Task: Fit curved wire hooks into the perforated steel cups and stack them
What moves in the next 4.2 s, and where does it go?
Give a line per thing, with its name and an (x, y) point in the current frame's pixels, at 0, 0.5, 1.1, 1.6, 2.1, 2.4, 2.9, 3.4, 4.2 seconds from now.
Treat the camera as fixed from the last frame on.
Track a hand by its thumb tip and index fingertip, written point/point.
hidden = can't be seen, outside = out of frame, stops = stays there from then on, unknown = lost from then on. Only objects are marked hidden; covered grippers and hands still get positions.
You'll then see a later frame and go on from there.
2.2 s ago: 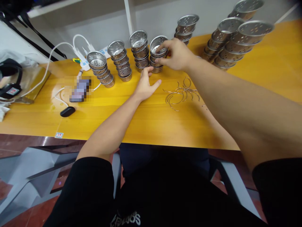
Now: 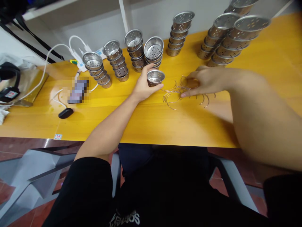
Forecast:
perforated steel cup: (155, 78) (157, 78) (157, 77) (156, 76) (151, 72) (156, 74) (154, 72) (157, 74) (163, 81)
curved wire hook: hidden (176, 85) (180, 76) (179, 74) (176, 69) (178, 73) (180, 71) (176, 64) (169, 74)
left hand: (161, 85)/(154, 64) (163, 83)/(153, 60) (162, 85)/(156, 66) (162, 88)/(156, 67) (159, 83)/(151, 63) (159, 86)/(153, 63) (155, 79)/(154, 62) (159, 86)/(157, 68) (168, 96)/(163, 72)
right hand: (179, 95)/(187, 83) (181, 86)/(179, 90) (181, 75)/(180, 73) (175, 72)/(174, 72) (177, 71)/(172, 71) (169, 72)/(175, 71) (179, 71)/(175, 66) (170, 64)/(177, 68) (159, 73)/(168, 75)

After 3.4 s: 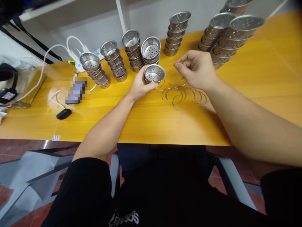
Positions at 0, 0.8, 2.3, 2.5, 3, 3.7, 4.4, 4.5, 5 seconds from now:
perforated steel cup: (154, 74) (160, 81) (155, 79) (155, 79) (156, 79) (154, 77) (157, 76) (156, 75) (151, 43)
curved wire hook: (173, 64) (166, 74) (161, 77) (159, 80) (159, 80) (159, 76) hidden hidden hidden
left hand: (156, 86)/(155, 68) (165, 96)/(161, 72) (161, 83)/(160, 75) (162, 92)/(159, 73) (163, 90)/(158, 72) (161, 82)/(155, 67) (163, 83)/(155, 64) (162, 84)/(154, 63) (156, 77)/(146, 59)
right hand: (167, 64)/(174, 68) (156, 74)/(165, 75) (163, 80)/(163, 80) (161, 86)/(165, 80) (159, 88)/(167, 79) (157, 84)/(160, 78) (151, 95)/(154, 63) (150, 91)/(153, 62) (146, 59)/(145, 38)

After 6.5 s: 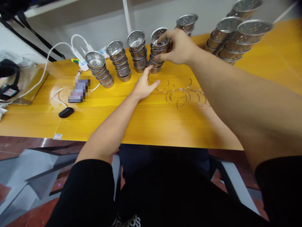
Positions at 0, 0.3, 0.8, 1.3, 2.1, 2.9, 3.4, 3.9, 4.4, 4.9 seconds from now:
two nested perforated steel cups: (187, 23) (187, 23) (187, 23) hidden hidden (177, 65) (186, 67) (196, 62) (202, 58) (202, 58)
perforated steel cup: (182, 37) (182, 37) (182, 37) (182, 37) hidden (159, 69) (149, 70) (140, 71) (146, 78) (147, 78)
perforated steel cup: (179, 45) (179, 45) (179, 45) (179, 45) hidden (156, 76) (150, 80) (142, 82) (146, 89) (157, 98)
perforated steel cup: (176, 53) (176, 53) (176, 53) (176, 53) hidden (154, 82) (151, 85) (142, 86) (145, 94) (157, 106)
left hand: (156, 82)/(153, 66) (155, 82)/(155, 69) (156, 84)/(156, 72) (156, 82)/(156, 73) (159, 83)/(159, 70) (166, 84)/(157, 65) (157, 74)/(146, 66) (149, 73)/(138, 66) (154, 88)/(150, 73) (156, 85)/(150, 76)
right hand: (155, 60)/(155, 44) (155, 59)/(155, 44) (155, 60)/(156, 29) unknown

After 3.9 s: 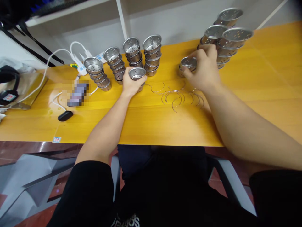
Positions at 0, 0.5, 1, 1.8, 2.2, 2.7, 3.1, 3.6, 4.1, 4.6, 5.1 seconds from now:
perforated steel cup: (137, 75) (143, 81) (143, 81) (144, 74) (149, 78) (149, 77) (151, 76) (160, 81) (161, 81) (161, 82) (158, 80)
perforated steel cup: (139, 84) (143, 91) (161, 107) stops
perforated steel cup: (139, 89) (143, 96) (161, 116) stops
curved wire hook: hidden hidden (176, 92) (174, 80) (174, 76) (170, 80) (169, 74) (166, 75) (165, 76) (165, 76) (161, 80)
left hand: (146, 77)/(135, 70) (150, 90)/(146, 77) (152, 88)/(146, 79) (154, 83)/(143, 67) (158, 86)/(148, 72) (157, 85)/(147, 71) (158, 84)/(149, 70) (164, 90)/(160, 72) (167, 94)/(161, 74) (167, 89)/(162, 75) (166, 91)/(161, 75)
right hand: (182, 70)/(184, 60) (179, 88)/(179, 87) (182, 94)/(182, 95) (176, 82)/(172, 84) (174, 76)/(172, 78) (164, 82)/(170, 81) (163, 74)/(167, 77) (157, 77)/(165, 78) (158, 77)/(164, 77) (158, 76)/(164, 77) (162, 82)/(167, 79)

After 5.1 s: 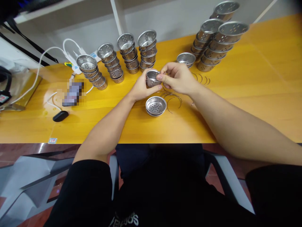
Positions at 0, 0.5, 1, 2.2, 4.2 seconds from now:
perforated steel cup: (153, 78) (153, 79) (151, 77) (164, 68) (165, 67)
perforated steel cup: (156, 105) (156, 105) (156, 105) (156, 105) (137, 78)
perforated steel cup: (156, 114) (156, 114) (156, 114) (156, 114) (137, 85)
left hand: (161, 89)/(156, 72) (160, 89)/(156, 73) (158, 86)/(152, 69) (152, 82)/(150, 71) (142, 88)/(135, 72)
right hand: (155, 79)/(161, 76) (153, 81)/(161, 77) (153, 80)/(155, 78) (163, 74)/(163, 74) unknown

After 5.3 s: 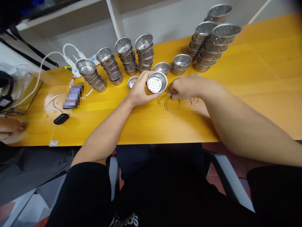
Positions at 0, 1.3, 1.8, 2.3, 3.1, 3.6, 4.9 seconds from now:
perforated steel cup: (157, 83) (154, 82) (151, 82) (147, 78) (150, 81) (149, 80) (148, 76)
curved wire hook: (169, 95) (167, 92) (169, 87) (165, 87) (168, 77) (163, 71) (162, 70)
left hand: (161, 95)/(157, 74) (159, 94)/(154, 73) (157, 95)/(152, 73) (154, 88)/(146, 66) (157, 93)/(151, 69) (155, 93)/(149, 72) (152, 89)/(146, 65)
right hand: (173, 97)/(176, 96) (171, 94)/(169, 94) (172, 91)/(172, 87) (167, 87)/(163, 90) (163, 77)/(161, 72) (162, 71)/(159, 74) (159, 74)/(161, 73)

